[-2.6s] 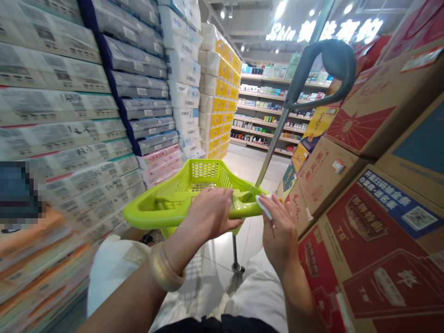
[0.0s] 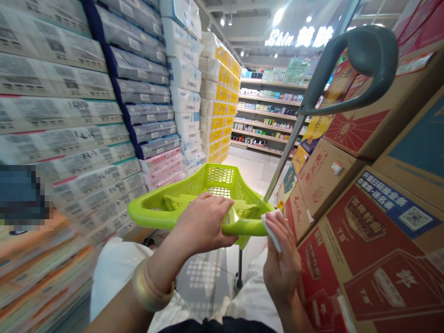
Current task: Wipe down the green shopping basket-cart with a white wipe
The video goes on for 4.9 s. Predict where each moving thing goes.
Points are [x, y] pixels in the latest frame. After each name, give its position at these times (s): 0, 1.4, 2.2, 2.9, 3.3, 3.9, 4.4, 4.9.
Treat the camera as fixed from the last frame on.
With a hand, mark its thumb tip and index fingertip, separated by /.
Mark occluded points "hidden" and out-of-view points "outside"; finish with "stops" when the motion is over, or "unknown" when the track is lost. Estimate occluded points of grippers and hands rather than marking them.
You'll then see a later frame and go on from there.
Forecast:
green shopping basket-cart: [215, 203] [221, 198] [227, 198] [225, 196] [225, 197] [229, 200] [231, 201] [231, 204]
white wipe: [271, 229] [260, 222] [262, 211] [253, 216] [254, 218] [281, 220] [285, 224] [261, 239]
left hand: [236, 236]/[235, 207] [248, 228]/[243, 205] [246, 224]/[243, 198] [245, 224]/[242, 199] [246, 227]/[244, 202] [248, 219]/[241, 199] [237, 213]/[237, 204] [243, 199]/[245, 183]
right hand: [271, 236]/[266, 221] [269, 228]/[257, 214] [269, 220]/[255, 206] [264, 223]/[250, 209] [265, 227]/[251, 212] [279, 226]/[270, 213] [284, 229]/[277, 218] [264, 247]/[255, 235]

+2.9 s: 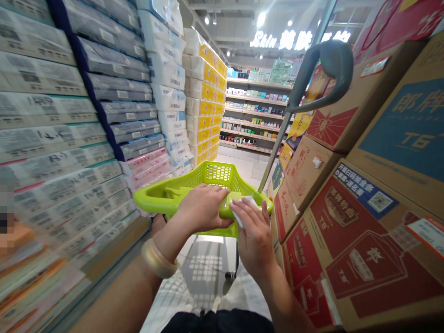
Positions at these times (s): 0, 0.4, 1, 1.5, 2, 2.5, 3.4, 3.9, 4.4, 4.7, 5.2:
green shopping basket-cart: [212, 194] [211, 196] [215, 198] [217, 199] [216, 201] [219, 201] [214, 202] stops
white wipe: [239, 212] [241, 213] [266, 214] [270, 217] [247, 234] [231, 230] [230, 213] [229, 212] [222, 218] [233, 211] [229, 212]
left hand: [232, 221]/[230, 196] [233, 223]/[231, 199] [234, 215]/[228, 196] [223, 209]/[224, 201] [227, 194]/[231, 179] [229, 208]/[234, 211] [216, 215]/[213, 218] [215, 222]/[209, 221] stops
right hand: [250, 218]/[236, 205] [251, 221]/[237, 208] [264, 220]/[255, 208] [269, 223]/[263, 212] [250, 241]/[241, 230] [238, 234]/[229, 223] [233, 218]/[223, 207] [232, 217]/[222, 207] [227, 220]/[216, 209] [234, 215]/[226, 205] [232, 217]/[223, 207]

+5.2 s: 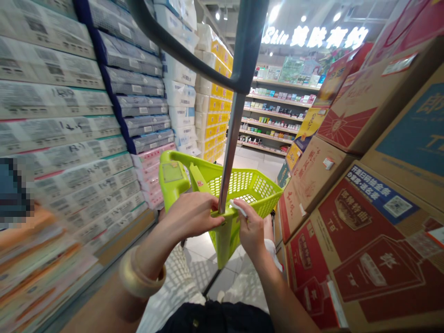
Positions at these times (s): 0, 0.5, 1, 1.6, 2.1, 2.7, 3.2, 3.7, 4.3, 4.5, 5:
green shopping basket-cart: [223, 196] [223, 196] [222, 196] [218, 197] [218, 198] [219, 197] [219, 199] [217, 197] [212, 198] stops
white wipe: [238, 207] [232, 216] [231, 212] [235, 208] [232, 209] [219, 214] [221, 215] [220, 218] [208, 206] [207, 207] [218, 204]
left hand: [222, 217]/[216, 215] [221, 218]/[217, 215] [218, 217]/[215, 216] [206, 221]/[206, 222] [200, 220]/[203, 220] [201, 220]/[200, 219] [202, 207]/[201, 197] [213, 226]/[224, 206] [196, 218]/[210, 207] [193, 211]/[205, 207] [188, 218]/[206, 204]
right hand: [240, 212]/[232, 202] [236, 217]/[227, 205] [236, 218]/[226, 206] [237, 211]/[229, 202] [233, 211]/[225, 203] [224, 218]/[213, 208] [223, 219]/[211, 209] [214, 227]/[219, 203] [215, 220]/[210, 222] [203, 224]/[207, 198] [226, 212]/[216, 198]

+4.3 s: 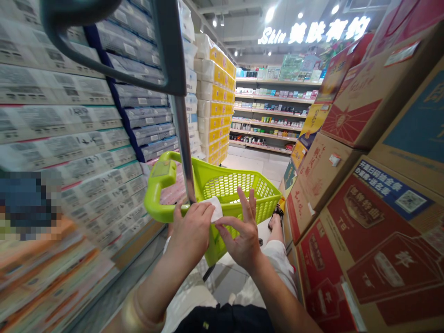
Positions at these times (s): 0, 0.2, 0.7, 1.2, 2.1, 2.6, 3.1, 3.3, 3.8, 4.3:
green shopping basket-cart: [218, 201] [217, 200] [215, 200] [218, 202] [215, 206] [218, 208] stops
white wipe: [214, 209] [213, 209] [224, 207] [225, 211] [227, 219] [246, 221] [243, 223] [237, 225] [244, 222] [237, 224]
left hand: [203, 221]/[216, 210] [200, 215]/[211, 209] [195, 221]/[212, 207] [225, 223]/[235, 207] [219, 222]/[216, 223] [224, 231]/[221, 233] stops
right hand: [221, 222]/[216, 225] [210, 226]/[212, 201] [232, 214]/[222, 201] [226, 232]/[216, 222] [234, 224]/[224, 210] [249, 227]/[239, 213] [248, 230]/[238, 216] [243, 231]/[232, 218] [246, 229]/[236, 215] [243, 229]/[232, 216]

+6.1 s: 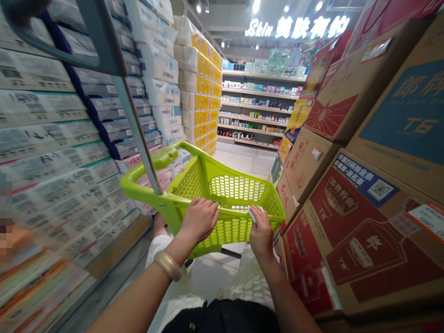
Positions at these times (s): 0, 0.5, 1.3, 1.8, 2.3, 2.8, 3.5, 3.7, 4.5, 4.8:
green shopping basket-cart: [214, 202] [214, 202] [213, 209] [209, 210] stops
white wipe: [252, 216] [244, 218] [233, 219] [247, 222] [252, 220] [237, 227] [248, 223] [241, 224] [250, 222] [243, 225]
left hand: [219, 210]/[218, 208] [219, 211]/[218, 210] [222, 221]/[223, 221] [227, 228]/[222, 232] [224, 227]/[223, 230] [226, 226]/[223, 230] [229, 224]/[224, 230] stops
right hand: [255, 221]/[247, 206] [248, 223]/[239, 208] [240, 228]/[229, 213] [251, 228]/[240, 213] [255, 227]/[246, 212] [246, 233]/[235, 217] [251, 230]/[243, 215] [248, 232]/[237, 217] [252, 231]/[242, 215] [248, 233]/[237, 218]

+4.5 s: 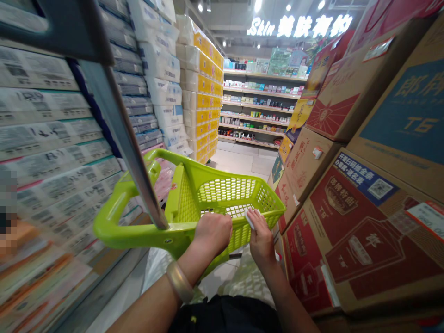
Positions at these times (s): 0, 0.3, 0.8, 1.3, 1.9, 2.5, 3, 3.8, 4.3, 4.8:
green shopping basket-cart: [209, 205] [209, 206] [208, 207] [207, 205] [209, 203] [210, 203] [209, 202] [209, 200] [213, 196] [213, 192]
white wipe: [250, 220] [243, 223] [250, 221] [239, 224] [252, 218] [241, 220] [254, 215] [250, 211] [268, 218] [248, 213]
left hand: [230, 222]/[224, 228] [230, 222]/[225, 228] [230, 222]/[225, 228] [229, 222]/[224, 227] [228, 220]/[223, 224] [228, 219]/[223, 223] [227, 219]/[223, 222] [221, 211]/[213, 214] [220, 198]/[217, 199] [230, 218]/[234, 202]
right hand: [252, 229]/[242, 212] [248, 231]/[237, 216] [253, 228]/[244, 212] [248, 230]/[237, 215] [254, 225]/[245, 210] [247, 228]/[237, 213] [258, 222]/[249, 209] [255, 218]/[246, 205] [272, 224]/[262, 211] [253, 220]/[242, 208]

